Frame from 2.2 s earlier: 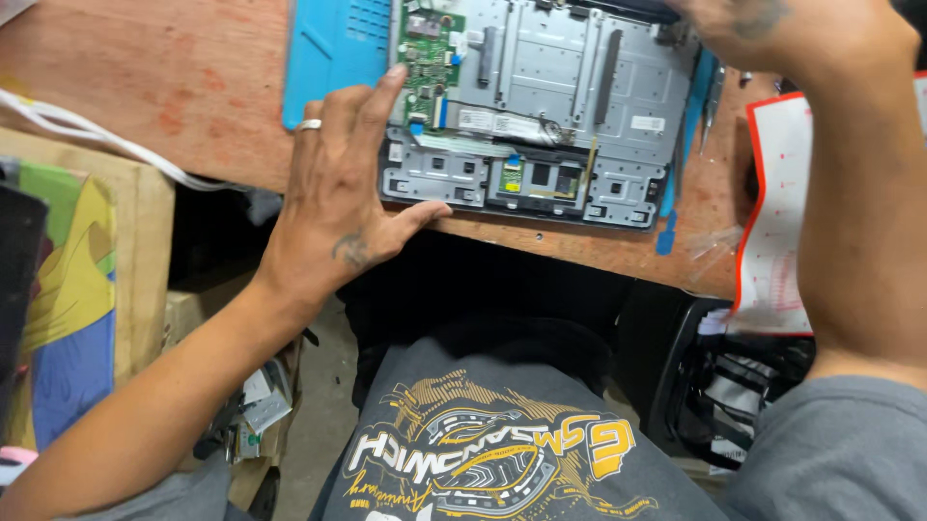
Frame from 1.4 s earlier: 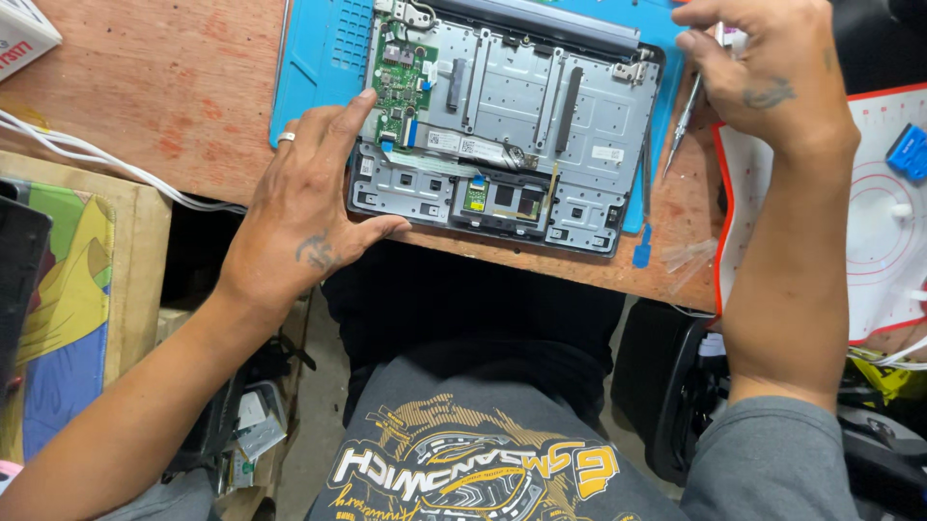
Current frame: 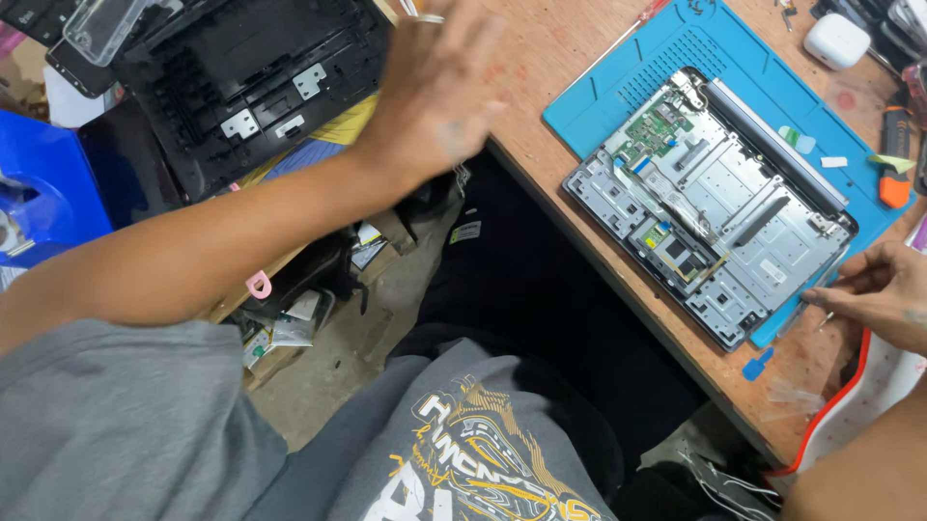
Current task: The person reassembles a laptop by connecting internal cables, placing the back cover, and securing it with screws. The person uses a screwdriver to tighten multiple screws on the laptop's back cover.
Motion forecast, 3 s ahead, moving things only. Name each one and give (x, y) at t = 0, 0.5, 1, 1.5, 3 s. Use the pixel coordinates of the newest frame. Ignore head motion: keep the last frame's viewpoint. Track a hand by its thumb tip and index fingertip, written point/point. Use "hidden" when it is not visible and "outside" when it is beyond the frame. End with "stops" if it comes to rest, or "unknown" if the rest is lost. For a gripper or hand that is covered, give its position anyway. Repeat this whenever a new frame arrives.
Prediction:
grey laptop back cover: (249, 80) (257, 62) outside (157, 19) (388, 89)
left hand: (502, 108)/(500, 20) (361, 99)/(369, 14) (153, 49)/outside (26, 36)/outside (362, 125)/(341, 110)
right hand: (814, 293)/(845, 278) (814, 290)/(852, 275) (821, 279)/(862, 261) (829, 275)/(876, 264) (881, 173)/(898, 186)

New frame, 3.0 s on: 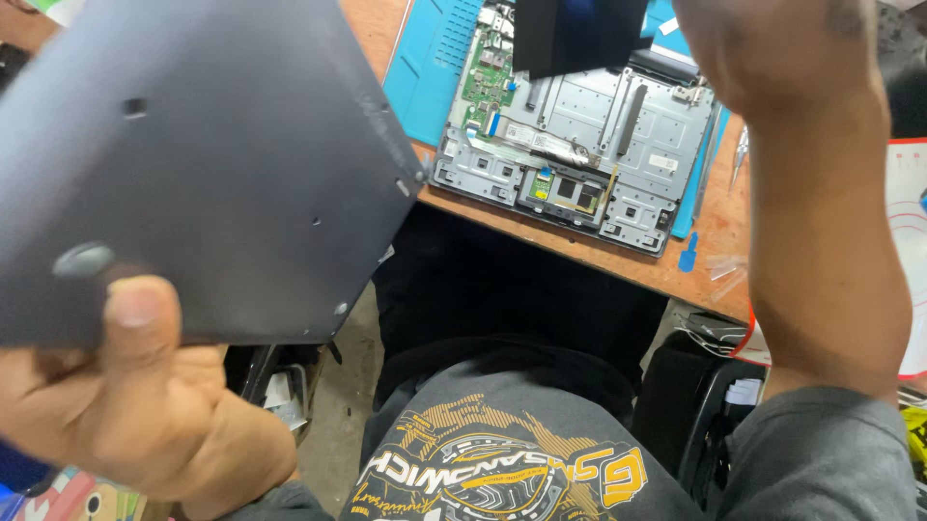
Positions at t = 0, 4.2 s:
black insulating sheet: (579, 35) (725, 93)
right hand: (659, 23)/(679, 29) (766, 73)/(774, 76)

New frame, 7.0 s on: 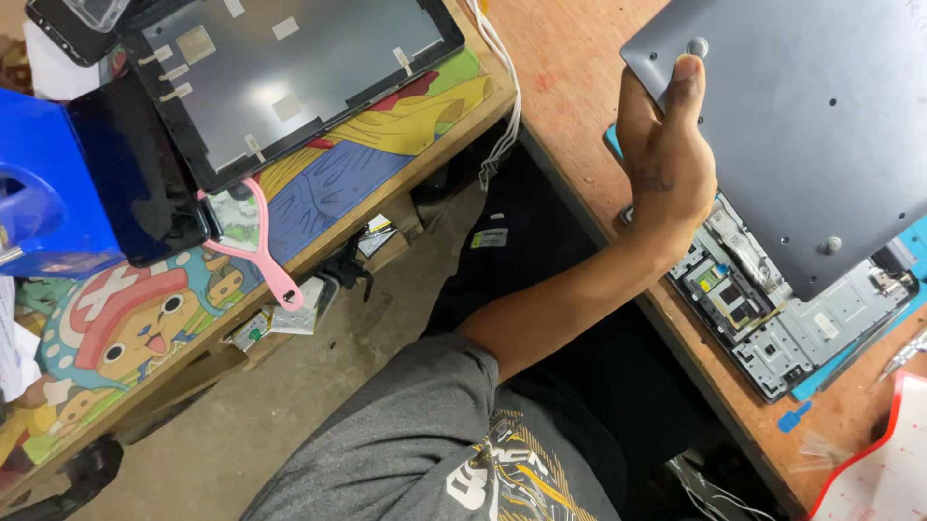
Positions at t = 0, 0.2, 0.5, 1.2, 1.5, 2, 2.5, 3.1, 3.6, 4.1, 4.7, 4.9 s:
grey laptop back cover: (804, 123) (828, 145) (871, 162) (866, 192) (914, 163) (919, 249) outside outside outside outside (920, 278) (877, 284)
black insulating sheet: hidden (909, 193) (550, 88) (429, 26) stops
left hand: (695, 69)/(703, 65) (724, 88)/(732, 81) (748, 113)/(753, 96) (751, 122)/(755, 104) (756, 119)/(761, 104) (815, 129)/(838, 94) outside outside/(880, 163) outside/(890, 178) outside/(910, 164) (793, 177)/(799, 155) (732, 203)/(743, 176)

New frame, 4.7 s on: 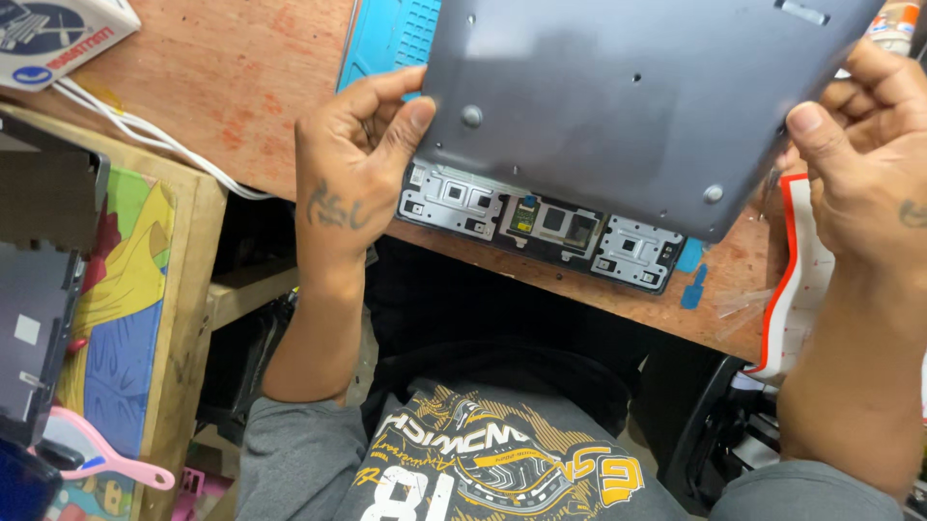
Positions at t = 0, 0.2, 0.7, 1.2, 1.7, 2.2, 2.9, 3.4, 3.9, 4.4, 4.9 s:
grey laptop back cover: (630, 90) (606, 119) (578, 128) (570, 143) (573, 146) stops
left hand: (432, 103)/(434, 69) (424, 150)/(419, 115) (410, 158)/(400, 123) (412, 187)/(400, 147) (421, 186)/(408, 145) (432, 166)/(421, 125) (434, 154)/(425, 124) (436, 150)/(421, 117) (443, 129)/(425, 84) (465, 47)/(447, 22) (446, 63)/(441, 38)
right hand: (795, 110)/(818, 59) (753, 143)/(767, 85) (710, 149)/(750, 64) (702, 165)/(760, 69) (698, 182)/(746, 84) (697, 188)/(741, 88) (696, 198)/(751, 105) (694, 193)/(743, 99) (703, 167)/(759, 92) (691, 168)/(747, 94) (678, 187)/(746, 90)

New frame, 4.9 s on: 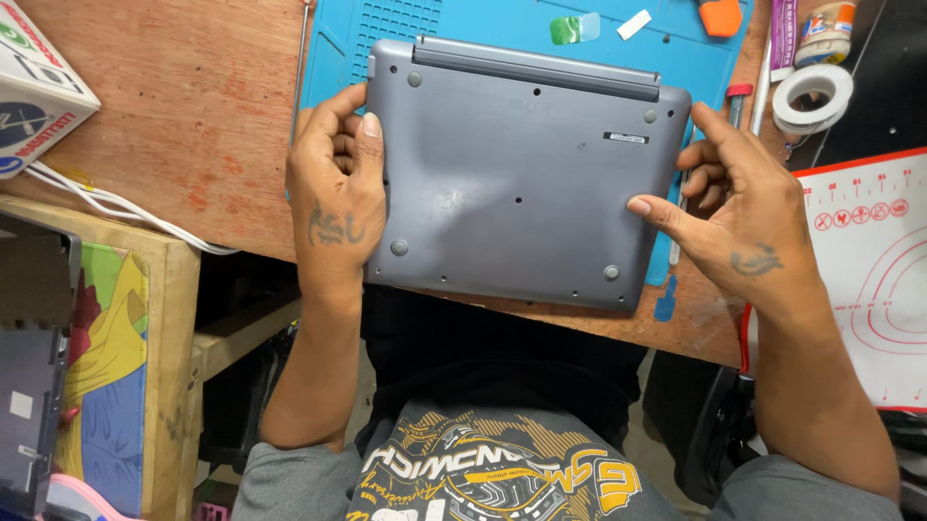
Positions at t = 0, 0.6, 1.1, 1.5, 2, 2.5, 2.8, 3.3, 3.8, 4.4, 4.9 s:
grey laptop back cover: (521, 185) (517, 186) (528, 203) (543, 218) (570, 234) (575, 234) (577, 232) (567, 236) (573, 235) (556, 215) (548, 183)
laptop base with exposed internals: (521, 179) (517, 180) (528, 187) (543, 201) (570, 217) (575, 217) (577, 215) (567, 219) (573, 218) (556, 201) (549, 169)
left hand: (377, 118)/(373, 90) (374, 130)/(366, 101) (354, 75)/(375, 110) (372, 111)/(377, 139) (389, 145)/(394, 161) (385, 152)/(409, 165) (383, 154)/(413, 158) (396, 160)/(412, 160) (387, 157)/(424, 123) (395, 159)/(410, 186) (368, 157)/(407, 153)
right hand: (633, 210)/(692, 106) (642, 214)/(691, 123) (664, 181)/(691, 125) (697, 178)/(726, 135) (759, 138)/(749, 142) (768, 111)/(731, 127) (787, 117)/(755, 141) (780, 138)/(762, 145) (790, 127)/(763, 108) (766, 119)/(727, 108) (734, 136)/(700, 119)

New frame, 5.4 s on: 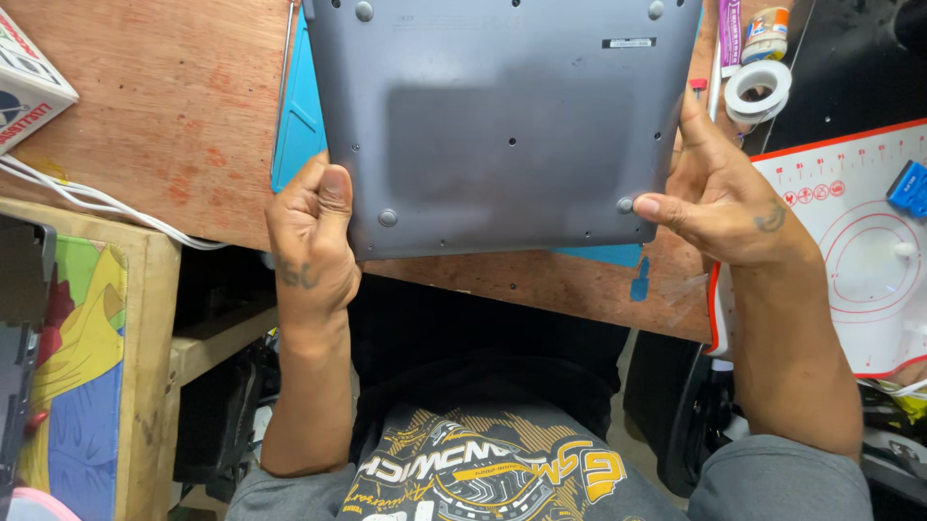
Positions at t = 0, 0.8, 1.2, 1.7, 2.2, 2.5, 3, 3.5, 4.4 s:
grey laptop back cover: (507, 127) (580, 72) (637, 31) (634, 31) (522, 104) (517, 109) (532, 110) (515, 128) (506, 140)
laptop base with exposed internals: (507, 123) (580, 72) (637, 31) (634, 31) (522, 104) (518, 109) (533, 110) (515, 126) (507, 134)
left hand: (339, 161)/(369, 158) (528, 170)/(532, 168) (612, 158)/(610, 156) (586, 169)/(587, 180) (407, 236)/(421, 227) (413, 231)/(421, 216) (432, 225)/(419, 202) (402, 225)/(394, 197) (382, 236)/(350, 184)
right hand: (650, 188)/(652, 69) (657, 172)/(698, 31) (679, 155)/(698, 64) (696, 153)/(698, 63) (622, 179)/(625, 100) (617, 191)/(618, 108) (620, 196)/(627, 137) (626, 213)/(623, 171) (675, 182)/(686, 154)

